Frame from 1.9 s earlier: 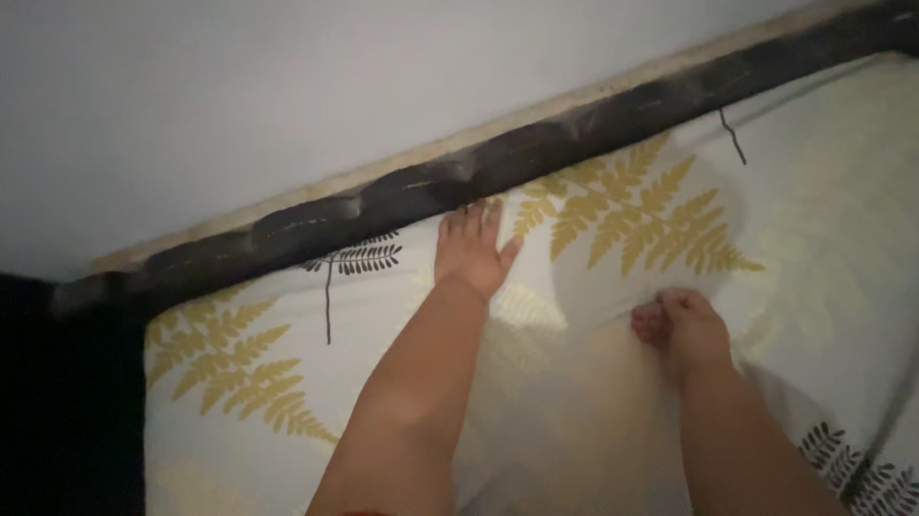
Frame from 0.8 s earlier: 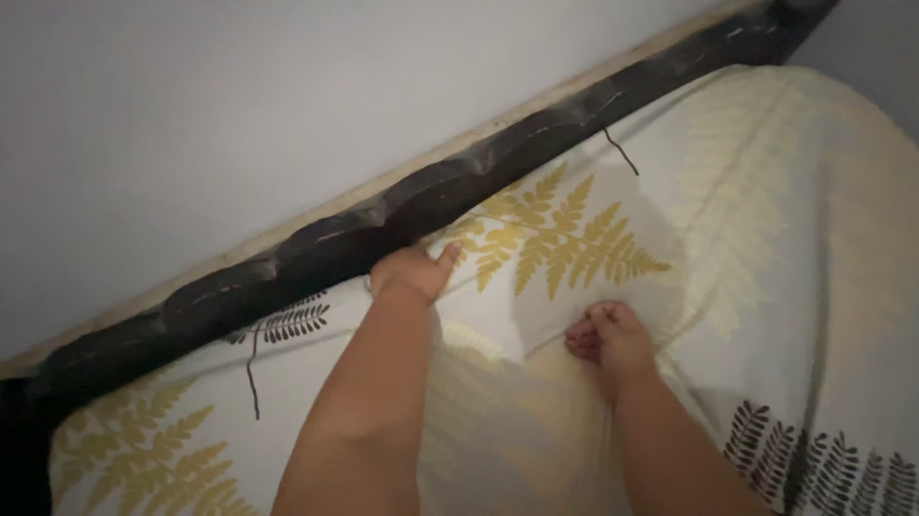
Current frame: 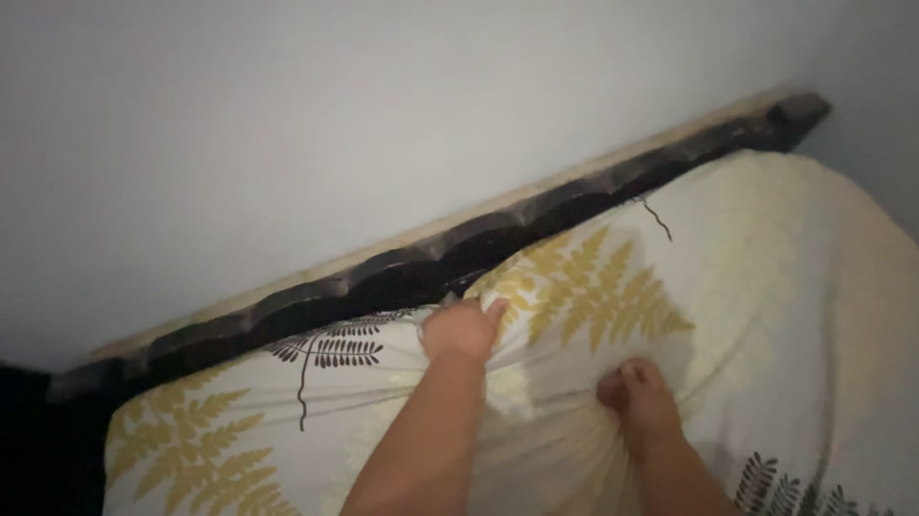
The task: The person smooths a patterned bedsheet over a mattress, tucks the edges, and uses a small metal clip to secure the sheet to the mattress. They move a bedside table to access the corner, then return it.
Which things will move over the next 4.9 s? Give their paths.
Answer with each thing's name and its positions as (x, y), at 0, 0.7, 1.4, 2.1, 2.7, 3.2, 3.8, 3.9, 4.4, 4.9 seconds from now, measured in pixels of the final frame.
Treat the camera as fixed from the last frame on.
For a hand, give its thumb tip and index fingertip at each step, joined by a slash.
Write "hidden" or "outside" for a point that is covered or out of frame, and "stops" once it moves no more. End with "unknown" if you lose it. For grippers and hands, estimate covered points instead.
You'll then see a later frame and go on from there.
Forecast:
fern-patterned bedsheet with mattress: (538, 380) (488, 391) (479, 412) (498, 404) (584, 411) (557, 412) (543, 414) (545, 420) (556, 403) (557, 420)
small metal clip: hidden hidden hidden hidden hidden (547, 215) (534, 251) (532, 255) (465, 194) hidden
left hand: (504, 301)/(477, 311) (506, 308)/(475, 321) (519, 327)/(486, 334) (517, 337)/(491, 331) (550, 249)/(518, 271) (497, 259)/(506, 293) (503, 282)/(497, 306) (507, 284)/(497, 309) (510, 285)/(508, 313) (500, 285)/(499, 321)
right hand: (626, 364)/(619, 364) (646, 370)/(643, 378) (519, 225)/(517, 228) (517, 280)/(521, 262) (629, 291)/(631, 277) (568, 224)/(564, 213) (551, 267)/(542, 259) (550, 269)/(542, 259) (502, 214)/(488, 192) (581, 200)/(593, 204)

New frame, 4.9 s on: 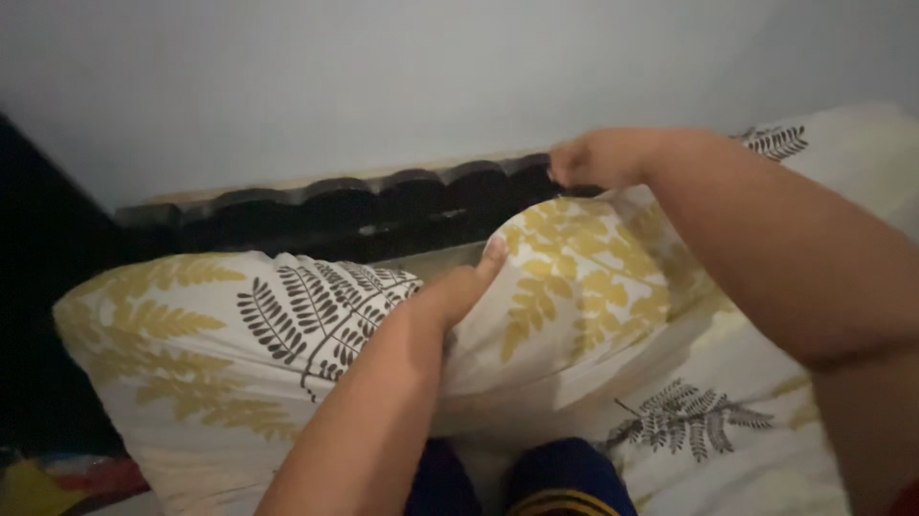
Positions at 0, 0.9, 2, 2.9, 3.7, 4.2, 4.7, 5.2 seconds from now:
fern-patterned bedsheet with mattress: (538, 358) (538, 359) (477, 371) (499, 373) (543, 369) (534, 364) (522, 373) (518, 371)
small metal clip: hidden hidden hidden hidden hidden (578, 141) (559, 257) (533, 259)
left hand: (498, 244)/(488, 286) (510, 259)/(486, 294) (484, 250)/(481, 273) (479, 233)/(470, 240) (524, 254)/(518, 287) (530, 261)/(508, 292) (520, 272)/(495, 293) (521, 269)/(497, 291)
right hand: (563, 184)/(571, 189) (539, 182)/(533, 164) (576, 258)/(582, 257) (584, 264)/(586, 262) (567, 202)/(563, 197) (578, 150)/(580, 140) (559, 257)/(545, 246) (545, 264)/(532, 256)

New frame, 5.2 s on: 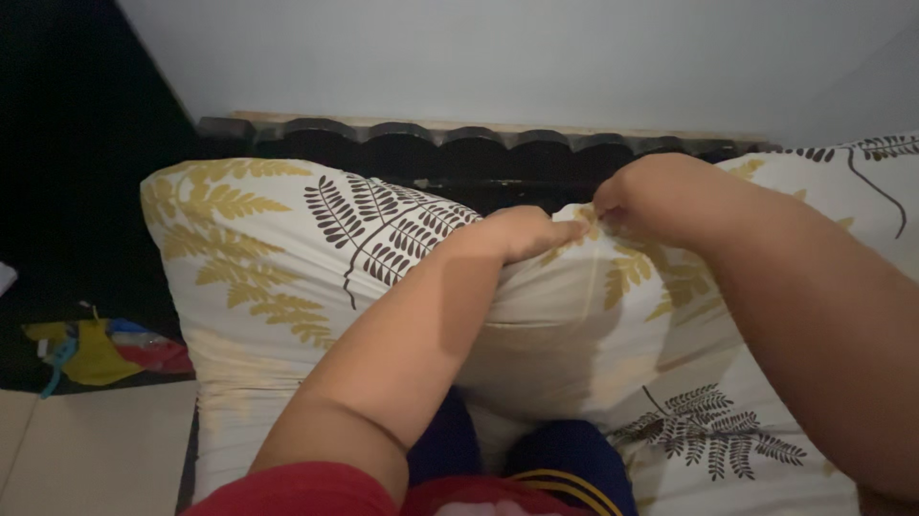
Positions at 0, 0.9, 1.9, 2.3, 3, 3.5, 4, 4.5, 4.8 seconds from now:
fern-patterned bedsheet with mattress: (553, 330) (555, 329) (545, 324) (542, 323) (540, 328) (534, 328) (534, 331) (530, 333) (525, 334)
small metal clip: (602, 218) (590, 224) (583, 205) (594, 199) (592, 211) (587, 215) (581, 216) (584, 227) (591, 239)
left hand: (584, 228)/(548, 249) (582, 229)/(547, 246) (566, 234)/(546, 246) (564, 235)/(551, 246) (566, 253)/(545, 254) (562, 260)/(541, 261) (563, 256)/(542, 256) (562, 251)/(545, 255) (557, 249)/(544, 248)
right hand: (614, 224)/(602, 215) (600, 226)/(589, 217) (586, 207)/(597, 218) (596, 200)/(596, 212) (597, 213)/(593, 219) (595, 219)/(591, 222) (590, 221)/(584, 218) (585, 262)/(571, 227) (583, 270)/(582, 242)

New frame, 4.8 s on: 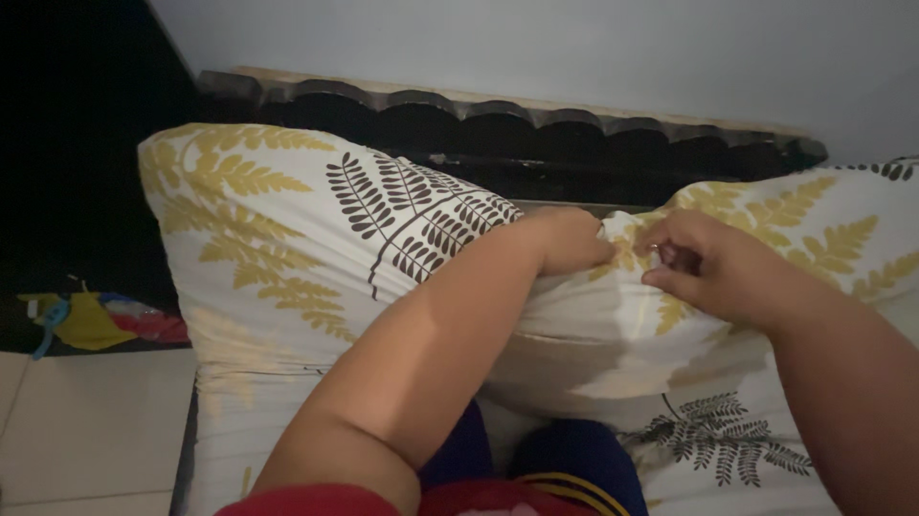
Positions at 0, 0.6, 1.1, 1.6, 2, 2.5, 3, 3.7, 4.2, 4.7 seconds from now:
small metal clip: (655, 248) (680, 238) (683, 232) (681, 229) (668, 233) (652, 232) (636, 231) (627, 238) (619, 236) (612, 236)
left hand: (610, 252)/(591, 247) (624, 259)/(601, 252) (622, 263)/(598, 254) (624, 251)/(595, 251) (626, 249)/(600, 247) (627, 251)/(599, 246) (626, 251)/(598, 249) (630, 248)/(599, 246) (625, 247)/(595, 247) (620, 244)/(594, 245)
right hand: (640, 281)/(642, 250) (685, 229)/(675, 239) (685, 232)/(678, 244) (682, 225)/(672, 234) (678, 223)/(665, 234) (657, 219)/(650, 234) (646, 232)/(642, 232) (637, 252)/(630, 234) (625, 252)/(626, 236) (625, 252)/(622, 237)

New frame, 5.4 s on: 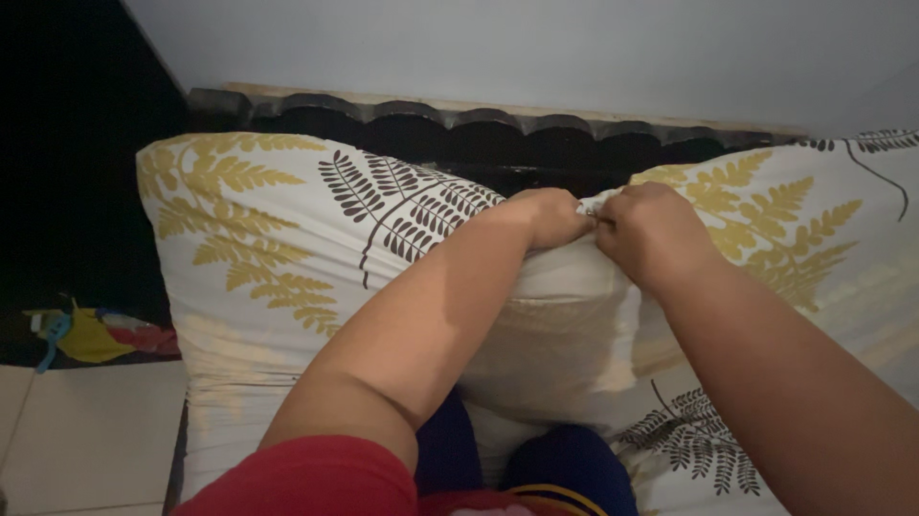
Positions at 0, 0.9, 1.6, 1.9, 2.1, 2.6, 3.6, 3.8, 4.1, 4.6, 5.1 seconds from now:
fern-patterned bedsheet with mattress: (553, 322) (549, 321) (545, 322) (545, 320) (547, 316) (564, 327) (605, 294) (612, 292) stops
left hand: (593, 225)/(574, 229) (597, 215)/(573, 226) (584, 228)/(572, 230) (577, 224)/(572, 228) (584, 209)/(570, 222) (596, 181)/(576, 185) (606, 190)/(601, 171) (622, 178)/(615, 157) (627, 177)/(597, 160) (637, 168)/(595, 167) (642, 152)/(591, 159)
right hand: (600, 224)/(605, 220) (601, 218)/(607, 217) (598, 227)/(604, 218) (610, 215)/(607, 207) (636, 212)/(636, 201) (672, 367)/(708, 344) (638, 383)/(662, 355) (640, 379)/(664, 350) (640, 379)/(667, 350) (634, 374)/(658, 344) (634, 388)/(655, 355)

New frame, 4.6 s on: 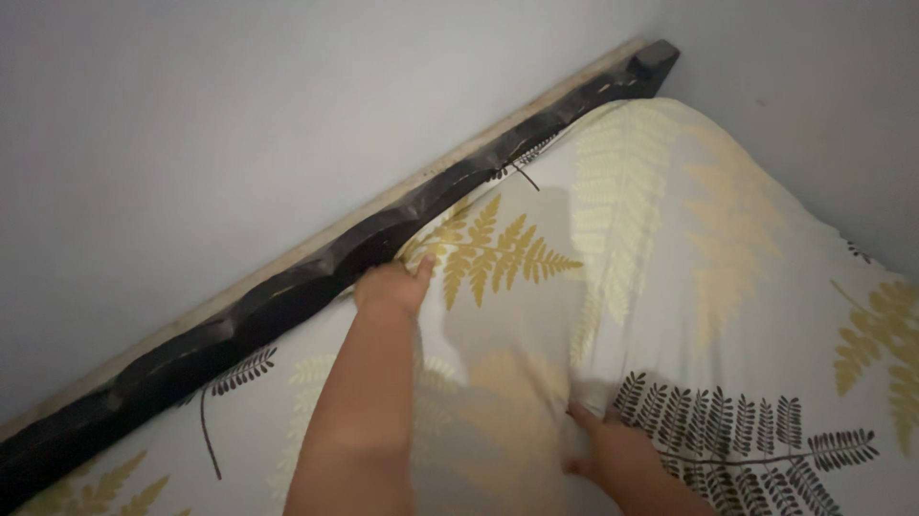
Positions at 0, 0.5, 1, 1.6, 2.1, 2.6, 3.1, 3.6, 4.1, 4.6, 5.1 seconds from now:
fern-patterned bedsheet with mattress: (503, 358) (509, 363) (503, 365) (487, 400) (445, 413) (424, 399) (434, 398) (432, 406) (429, 390) (480, 384) (474, 382)
left hand: (431, 260)/(401, 274) (424, 244)/(393, 268) (408, 255)/(389, 275) (415, 325)/(379, 326) (462, 400)/(407, 372) (478, 396)/(417, 369) (464, 384)/(407, 361) (331, 271)/(340, 269) (351, 230)/(352, 221) (370, 244)/(411, 304) (386, 277)/(436, 324)
right hand: (571, 468)/(574, 406) (582, 477)/(582, 413) (581, 471)/(580, 406) (592, 273)/(602, 275) (499, 216)/(470, 231) (425, 190)/(419, 174) (452, 224)/(488, 218) (469, 271)/(491, 262) (469, 279)/(493, 274) (484, 281)/(508, 272) (528, 156)/(528, 146)

